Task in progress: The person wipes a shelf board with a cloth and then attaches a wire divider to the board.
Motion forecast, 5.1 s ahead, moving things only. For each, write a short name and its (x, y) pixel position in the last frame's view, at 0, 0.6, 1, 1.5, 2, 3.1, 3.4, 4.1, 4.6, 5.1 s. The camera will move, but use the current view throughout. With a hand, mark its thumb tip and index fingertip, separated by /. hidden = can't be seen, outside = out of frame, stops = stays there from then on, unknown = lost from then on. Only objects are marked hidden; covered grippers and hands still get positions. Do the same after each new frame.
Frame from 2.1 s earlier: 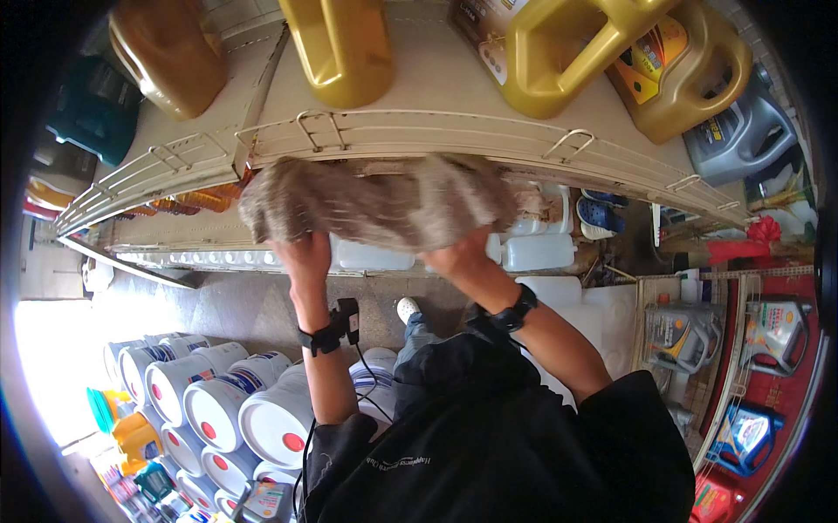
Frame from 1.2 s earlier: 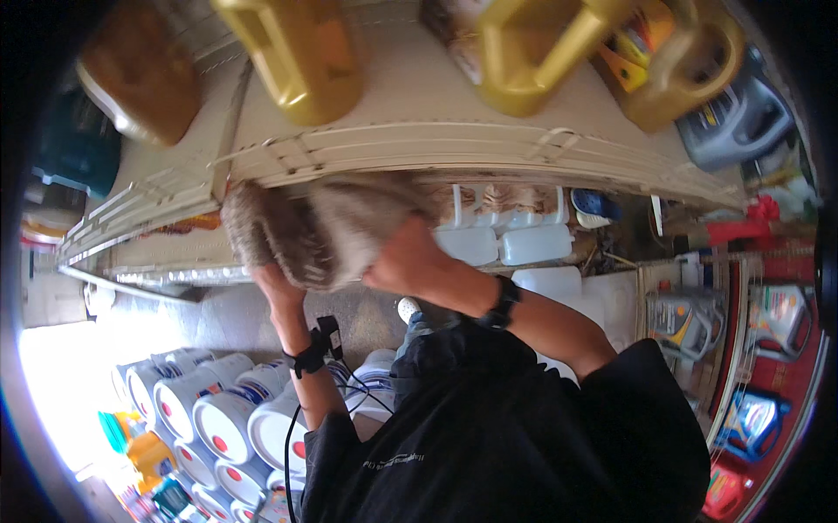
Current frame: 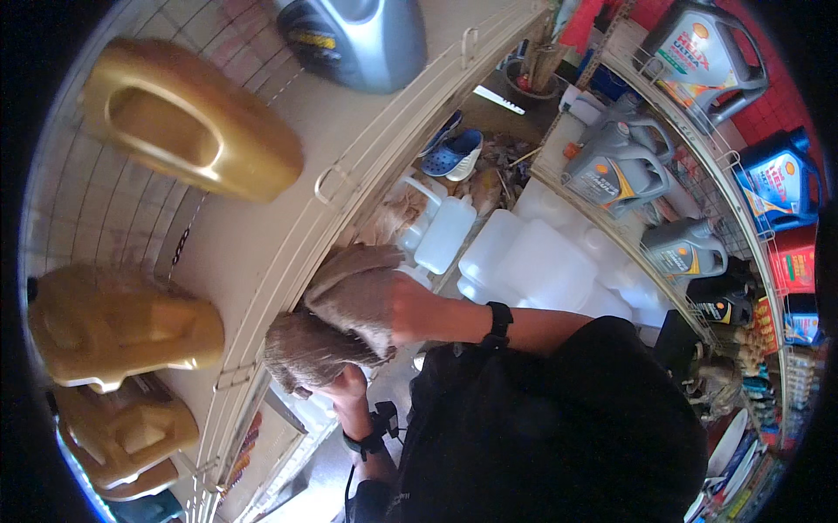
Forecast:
brown cloth: (334, 320) (440, 153) (482, 103) (481, 74) (493, 92) (326, 497) (318, 515) (283, 450) (353, 337) (454, 260)
left hand: (346, 355)/(305, 340) (445, 200)/(427, 171) (483, 140)/(471, 124) (493, 127)/(474, 98) (498, 148)/(480, 122) (383, 470)/(354, 465) (356, 484)/(325, 487) (352, 434)/(347, 428) (383, 371)/(383, 374) (462, 306)/(450, 313)
right hand: (357, 331)/(333, 312) (446, 158)/(443, 122) (493, 103)/(494, 88) (520, 53)/(525, 49) (512, 85)/(504, 73) (352, 478)/(313, 471) (346, 490)/(326, 487) (312, 472)/(300, 453) (356, 351)/(334, 325) (444, 262)/(431, 240)

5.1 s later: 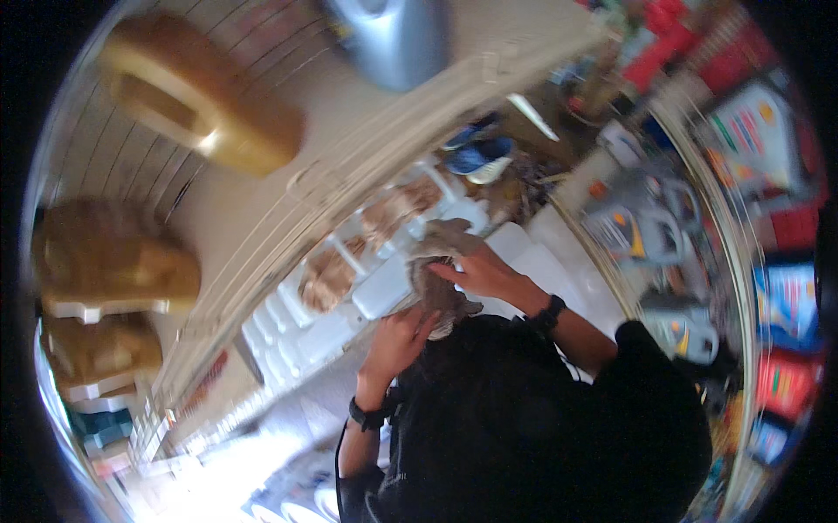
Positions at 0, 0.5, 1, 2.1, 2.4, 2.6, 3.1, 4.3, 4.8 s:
brown cloth: (439, 275) (356, 334) (272, 433) (198, 393) (212, 411) (209, 417) hidden hidden hidden
cream metal shelf board: (191, 460) (191, 460) (191, 460) (191, 460) (191, 460) (191, 460) (191, 460) (155, 459) (159, 449)
left hand: (435, 318)/(423, 320) (396, 366)/(390, 367) (318, 425)/(318, 424) unknown
right hand: (433, 270)/(426, 245) (380, 316)/(368, 308) (302, 430)/(285, 424) (223, 399)/(211, 396) (247, 415)/(246, 411) (245, 458)/(246, 456) (223, 472)/(223, 470) (147, 447)/(145, 441) (154, 437)/(157, 429)

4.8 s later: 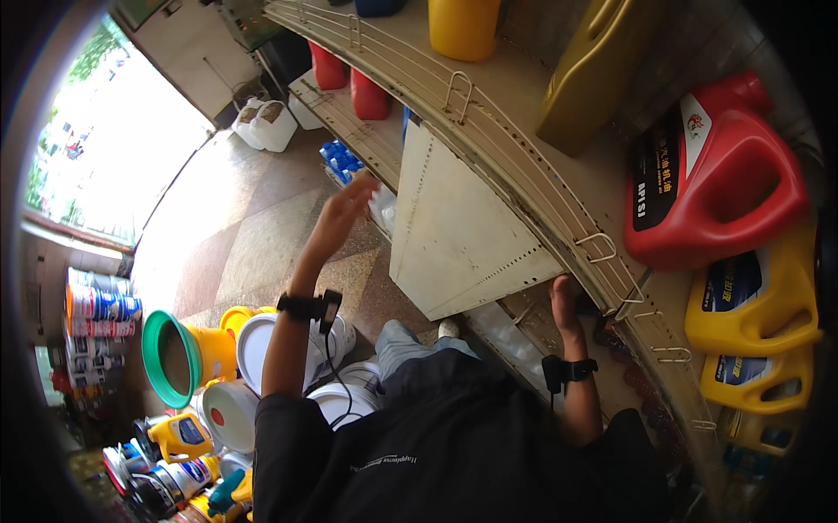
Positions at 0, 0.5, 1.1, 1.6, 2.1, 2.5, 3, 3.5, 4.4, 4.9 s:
cream metal shelf board: (456, 229) (475, 252) (389, 297) (302, 240) (325, 209) (314, 283) (323, 308) (340, 305) (435, 330) (455, 284)
left hand: (372, 203)/(381, 193) (409, 136)/(421, 144) (248, 160)/(270, 186) (265, 160)/(285, 158) (275, 125)/(297, 129) (264, 178)/(285, 189) (282, 250)/(294, 242) (223, 239)/(243, 214) (307, 207)/(346, 231) (336, 179)/(383, 187)
right hand: (548, 281)/(542, 268) (560, 301)/(564, 284) (453, 311)/(450, 299) (320, 238)/(323, 229) (333, 238)/(343, 208) (356, 286)/(359, 272) (372, 324)/(366, 289) (353, 307)/(355, 280) (421, 314)/(444, 280) (409, 262)/(442, 242)

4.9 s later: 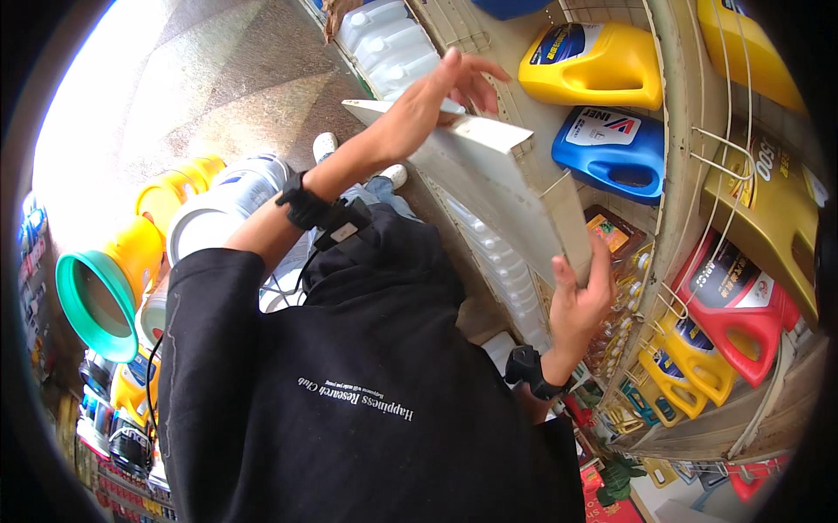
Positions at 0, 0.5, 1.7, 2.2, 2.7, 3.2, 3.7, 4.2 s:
cream metal shelf board: (484, 190) (502, 144) (522, 147) (498, 165) (457, 207) (525, 228) (533, 209) (495, 98)
left hand: (450, 54)/(502, 86) (456, 94)/(468, 59) (520, 100)/(526, 47) (459, 106)/(459, 80) (363, 139)/(384, 117) (556, 217)/(590, 155) (517, 200)/(536, 165) (454, 28)/(503, 14)
right hand: (546, 256)/(574, 229) (605, 185)/(618, 178) (647, 194)/(634, 160) (552, 219)/(580, 199) (512, 316)/(544, 274) (522, 281)/(555, 258) (528, 270)/(564, 245) (487, 244)/(538, 239)

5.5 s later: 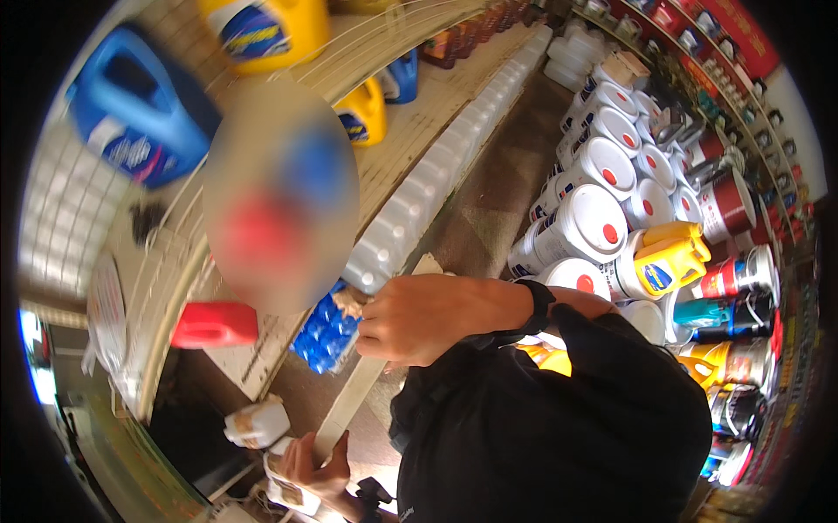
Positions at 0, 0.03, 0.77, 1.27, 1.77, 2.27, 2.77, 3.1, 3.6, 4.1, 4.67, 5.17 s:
cream metal shelf board: (363, 373) (355, 388) (288, 505) (276, 507) (271, 490) (270, 486) (258, 475) (257, 475) (262, 478) (264, 479) (264, 492) (264, 498)
cream wire divider: (356, 217) (356, 217) (356, 217) (356, 217) (356, 217) (343, 236) (350, 229) (349, 227) (339, 228) (340, 235) (335, 203) (400, 202)
left hand: (340, 433)/(315, 435) (337, 441)/(312, 443) outside (255, 505)/(269, 504) (238, 515)/(251, 514) (235, 513)/(242, 508) (221, 498)/(226, 492) (218, 495)/(224, 490) (223, 502)/(228, 496) (226, 503)/(231, 498) (243, 487)/(222, 489) (226, 473)/(209, 478)
right hand: (396, 368)/(387, 341) (390, 378)/(381, 352) (326, 491)/(315, 474) (287, 506)/(272, 487) (296, 295)/(280, 276) (308, 287)/(296, 265) (316, 285)/(294, 261) (313, 284)/(293, 266) (321, 289)/(294, 275) (318, 300)/(297, 282) (288, 255)/(288, 246) unknown

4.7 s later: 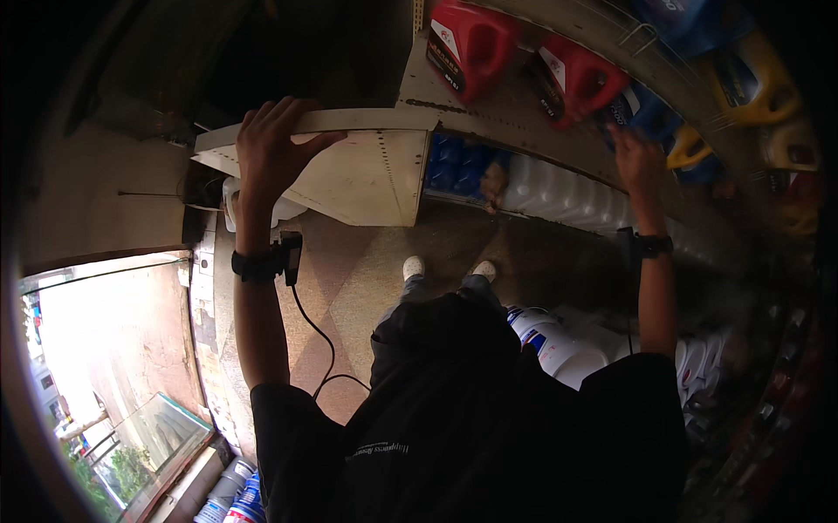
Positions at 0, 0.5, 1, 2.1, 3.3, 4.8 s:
cream metal shelf board: (343, 167) (333, 170) (332, 169) (340, 167) (338, 168) (321, 185)
cream wire divider: (615, 150) (659, 231) (680, 290) (465, 267) (370, 218) (343, 208)
left hand: (332, 138)/(315, 111) (356, 110)/(330, 88) (349, 98)/(324, 76) (358, 107)/(324, 87) (361, 110)/(324, 94) (338, 108)/(296, 118)

